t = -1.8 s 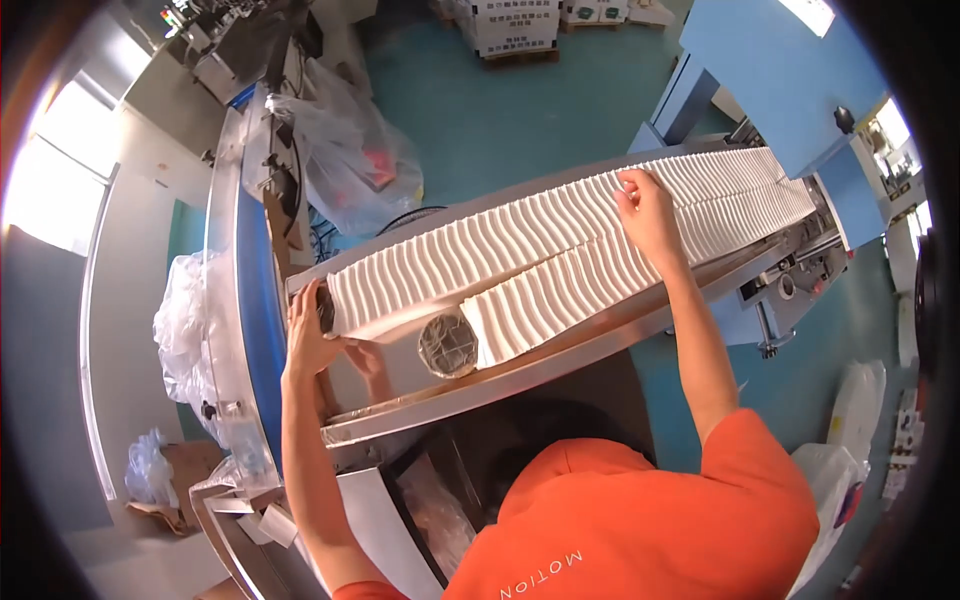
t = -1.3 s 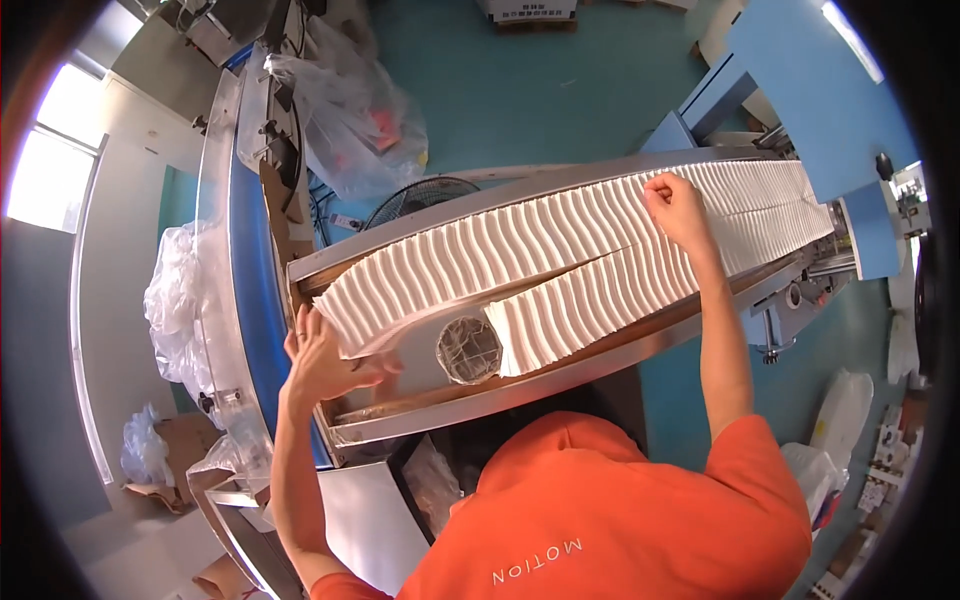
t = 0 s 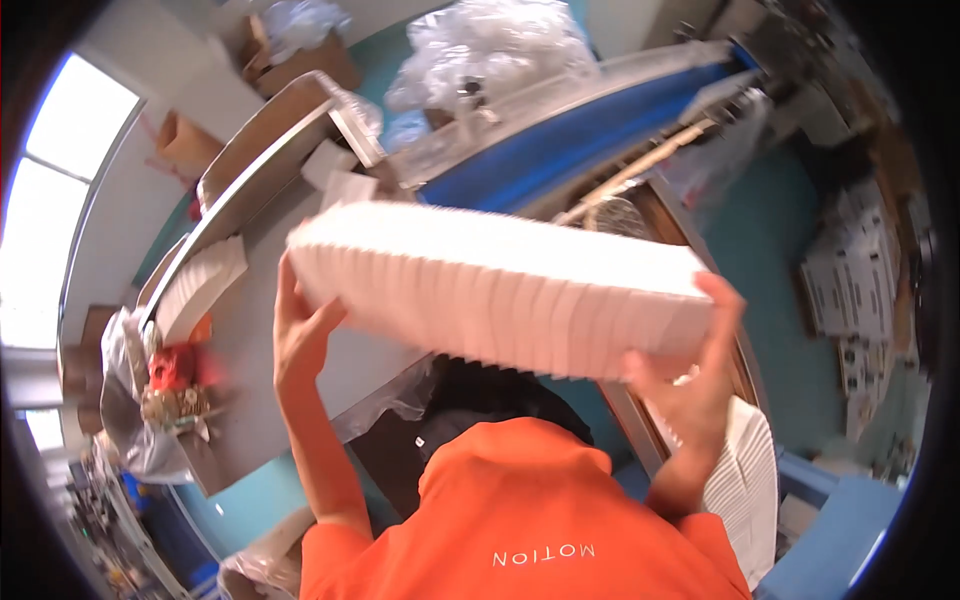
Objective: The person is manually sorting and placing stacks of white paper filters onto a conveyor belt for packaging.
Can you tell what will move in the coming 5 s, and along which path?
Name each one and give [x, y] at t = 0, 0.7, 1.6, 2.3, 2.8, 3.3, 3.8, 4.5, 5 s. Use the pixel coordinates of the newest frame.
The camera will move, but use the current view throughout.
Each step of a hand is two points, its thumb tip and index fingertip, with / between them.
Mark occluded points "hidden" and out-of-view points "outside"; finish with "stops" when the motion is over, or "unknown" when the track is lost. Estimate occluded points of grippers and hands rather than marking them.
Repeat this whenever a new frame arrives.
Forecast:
long row of folded white paper: [492, 288] [297, 330] [322, 304] [319, 297] [320, 299] [318, 297] [315, 293] [316, 287] [319, 281]
left hand: [345, 300]/[312, 234] [234, 379]/[214, 387] [250, 368]/[231, 376] [252, 360]/[233, 367] unknown
right hand: [638, 356]/[700, 276] [399, 251]/[413, 260] [434, 243]/[437, 247] [410, 248]/[424, 248] [411, 248]/[420, 247] [406, 245]/[414, 246] [403, 252]/[414, 252] [417, 222]/[419, 238] [425, 236]/[432, 240]

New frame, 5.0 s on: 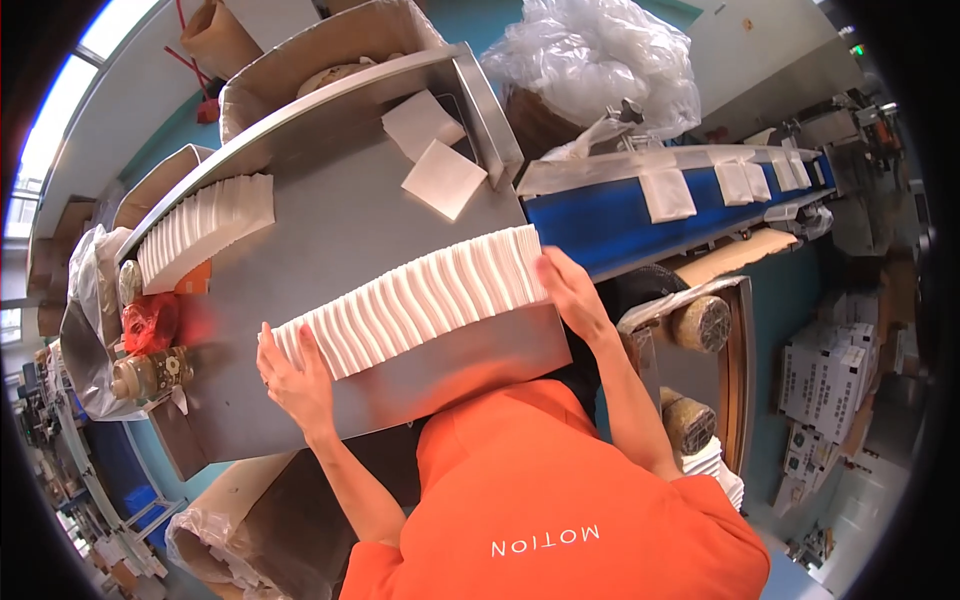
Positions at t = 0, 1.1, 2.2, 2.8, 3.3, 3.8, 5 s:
long row of folded white paper: [411, 303] [418, 301] [422, 298] [417, 297] [423, 296] [425, 296] [429, 286]
left hand: [304, 330]/[265, 325] [333, 326]/[283, 312] unknown
right hand: [535, 269]/[531, 268] [524, 263]/[523, 256] [531, 286]/[521, 284] [542, 267]/[532, 263] [495, 261]/[511, 249] [543, 259]/[533, 260] [508, 276]/[497, 273]

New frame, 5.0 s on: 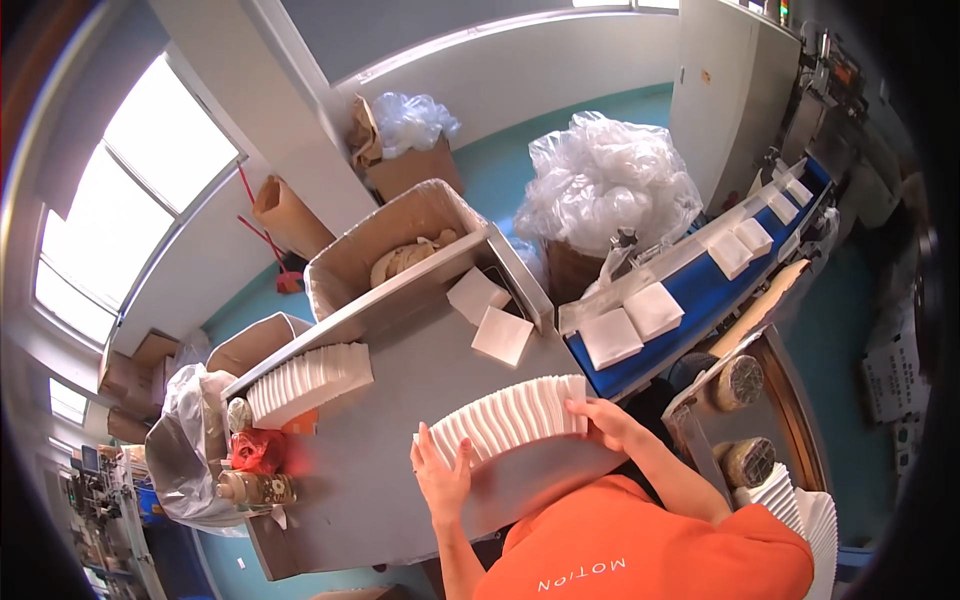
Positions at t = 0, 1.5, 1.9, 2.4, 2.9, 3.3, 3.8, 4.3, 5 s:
long row of folded white paper: [504, 418] [503, 418] [505, 415] [510, 411] [514, 410] [520, 408] stops
left hand: [468, 440]/[419, 425] [483, 440]/[432, 422] [486, 433]/[434, 415] [496, 432]/[440, 416] [509, 427]/[452, 407] [532, 426]/[478, 398] [536, 427]/[491, 397] [539, 419]/[493, 391] [548, 421]/[510, 388]
right hand: [567, 400]/[560, 401] [551, 400]/[543, 404] [568, 408]/[564, 404] [572, 408]/[565, 405] [567, 394]/[557, 398] [544, 396]/[554, 386] [561, 387]/[561, 390] [580, 377]/[570, 383] [546, 397]/[544, 401]

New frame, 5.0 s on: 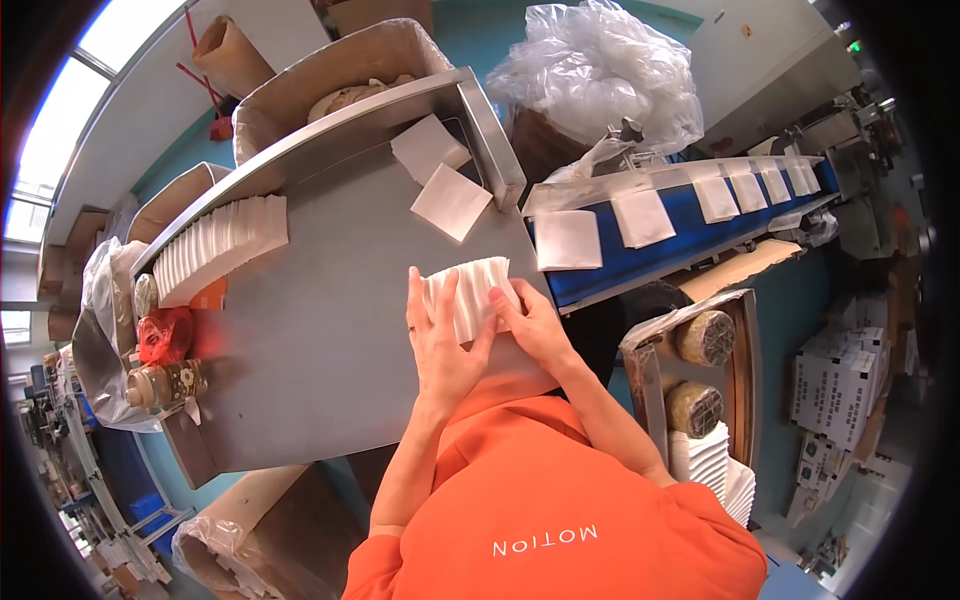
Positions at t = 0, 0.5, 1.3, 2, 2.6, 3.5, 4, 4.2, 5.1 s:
long row of folded white paper: [468, 297] [473, 294] [479, 300] [496, 308] [489, 305] [569, 260] [596, 283] [596, 283] hidden
tape-wrapped cylindrical weight: [703, 336] [703, 336] [703, 336] [703, 336] [703, 336] [703, 336] [720, 347] [728, 380] [733, 454]
tape-wrapped cylindrical weight: [693, 408] [693, 408] [693, 408] [693, 408] [693, 408] [693, 408] [693, 408] [693, 408] [689, 362]
left hand: [492, 321]/[454, 273] [487, 319]/[443, 272] [488, 318]/[422, 270] [500, 324]/[458, 281] [501, 329]/[466, 288] [569, 261]/[552, 222] [727, 348]/[732, 316] [739, 382]/[744, 351] [666, 375]/[713, 349]
right hand: [495, 290]/[489, 291] [507, 288]/[505, 286] [553, 279]/[540, 277] [531, 284]/[521, 284] [497, 301]/[499, 296] [592, 386]/[587, 383] [725, 463]/[728, 461] [730, 453]/[730, 445] [674, 424]/[697, 430]

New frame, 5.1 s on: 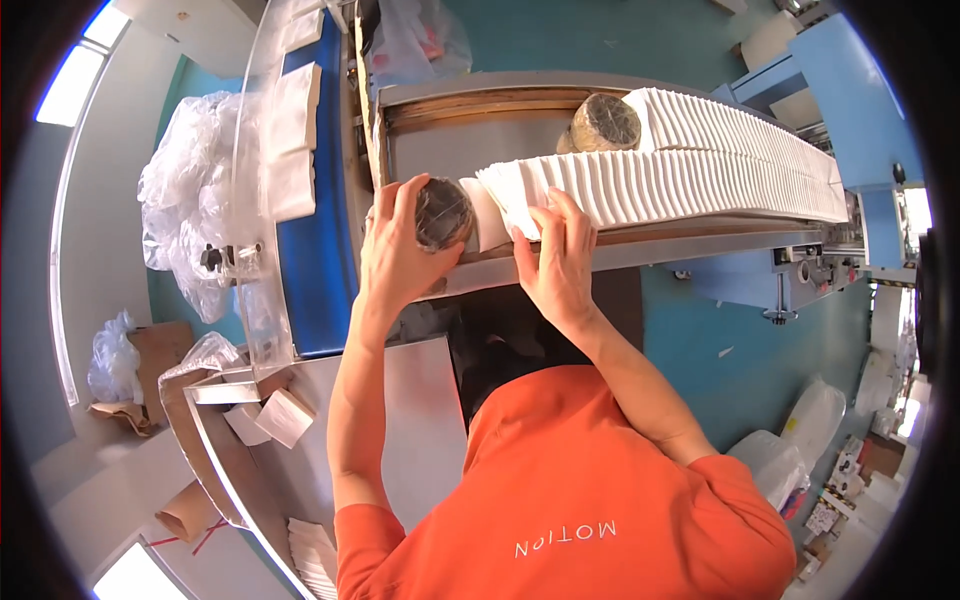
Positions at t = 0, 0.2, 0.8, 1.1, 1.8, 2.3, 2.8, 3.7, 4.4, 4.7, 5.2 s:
tape-wrapped cylindrical weight: [438, 214] [456, 202] [456, 201] [461, 211] [484, 217] stops
small stack of folded white paper: [492, 207] [499, 202] [497, 193] [499, 197] [527, 286] [640, 328] [830, 375] [882, 284] [880, 217] stops
black adjustment knob: hidden hidden hidden hidden hidden hidden hidden hidden [893, 192] [893, 192] [867, 159]
left hand: [453, 243]/[426, 177] [484, 223]/[442, 169] [497, 212]/[441, 169] [491, 230]/[449, 176] [432, 257]/[520, 260] [632, 351]/[632, 322] [814, 384]/[820, 371] [878, 290]/[876, 283] [877, 226]/[874, 216] stops
right hand: [523, 233]/[535, 208] [515, 243]/[530, 214] [509, 231]/[523, 210] [525, 228]/[525, 214] [575, 271]/[578, 239] [677, 353]/[669, 345] [826, 402]/[831, 404] [885, 296]/[888, 293] [886, 226]/[889, 227] [885, 219]/[888, 220] [864, 156]/[863, 152]

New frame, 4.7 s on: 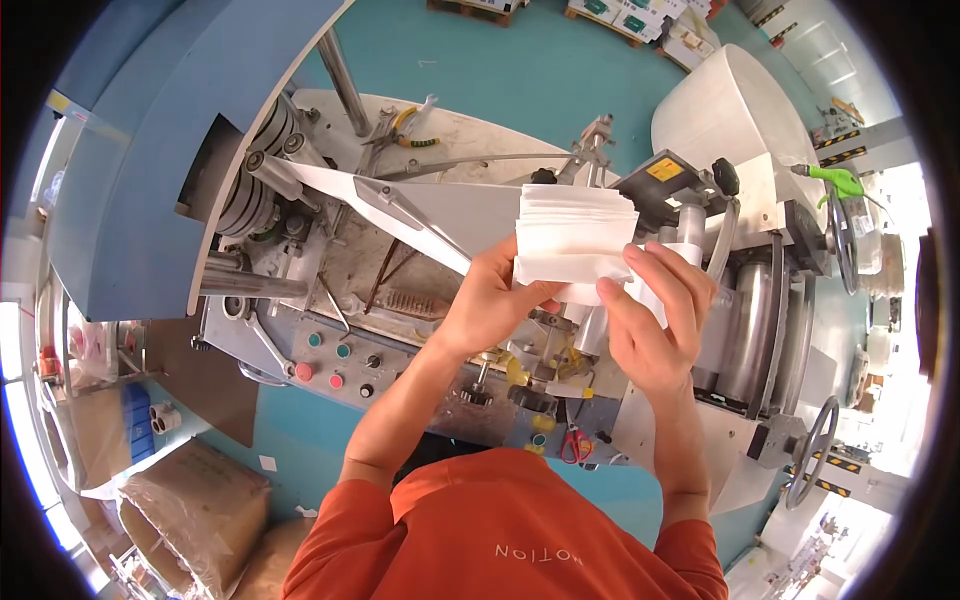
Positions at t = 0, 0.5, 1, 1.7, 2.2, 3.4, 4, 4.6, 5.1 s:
small stack of folded white paper: [574, 242] [549, 240] [502, 287] [382, 382] [260, 459] [81, 316] [85, 190] [69, 155] [69, 155]
left hand: [562, 276]/[565, 255] [549, 268]/[544, 247] [496, 319]/[491, 303] [384, 408]/[380, 397] [279, 471]/[280, 451] [85, 317]/[91, 312] [74, 201]/[77, 201] [81, 158]/[85, 168] [81, 166]/[90, 160]
right hand: [616, 286]/[610, 279] [703, 159]/[723, 165] [691, 144]/[711, 161] [694, 141]/[707, 152] [584, 176]/[601, 163] [80, 296]/[89, 295] [85, 234]/[89, 237] [112, 165]/[111, 165] [106, 168]/[106, 169]

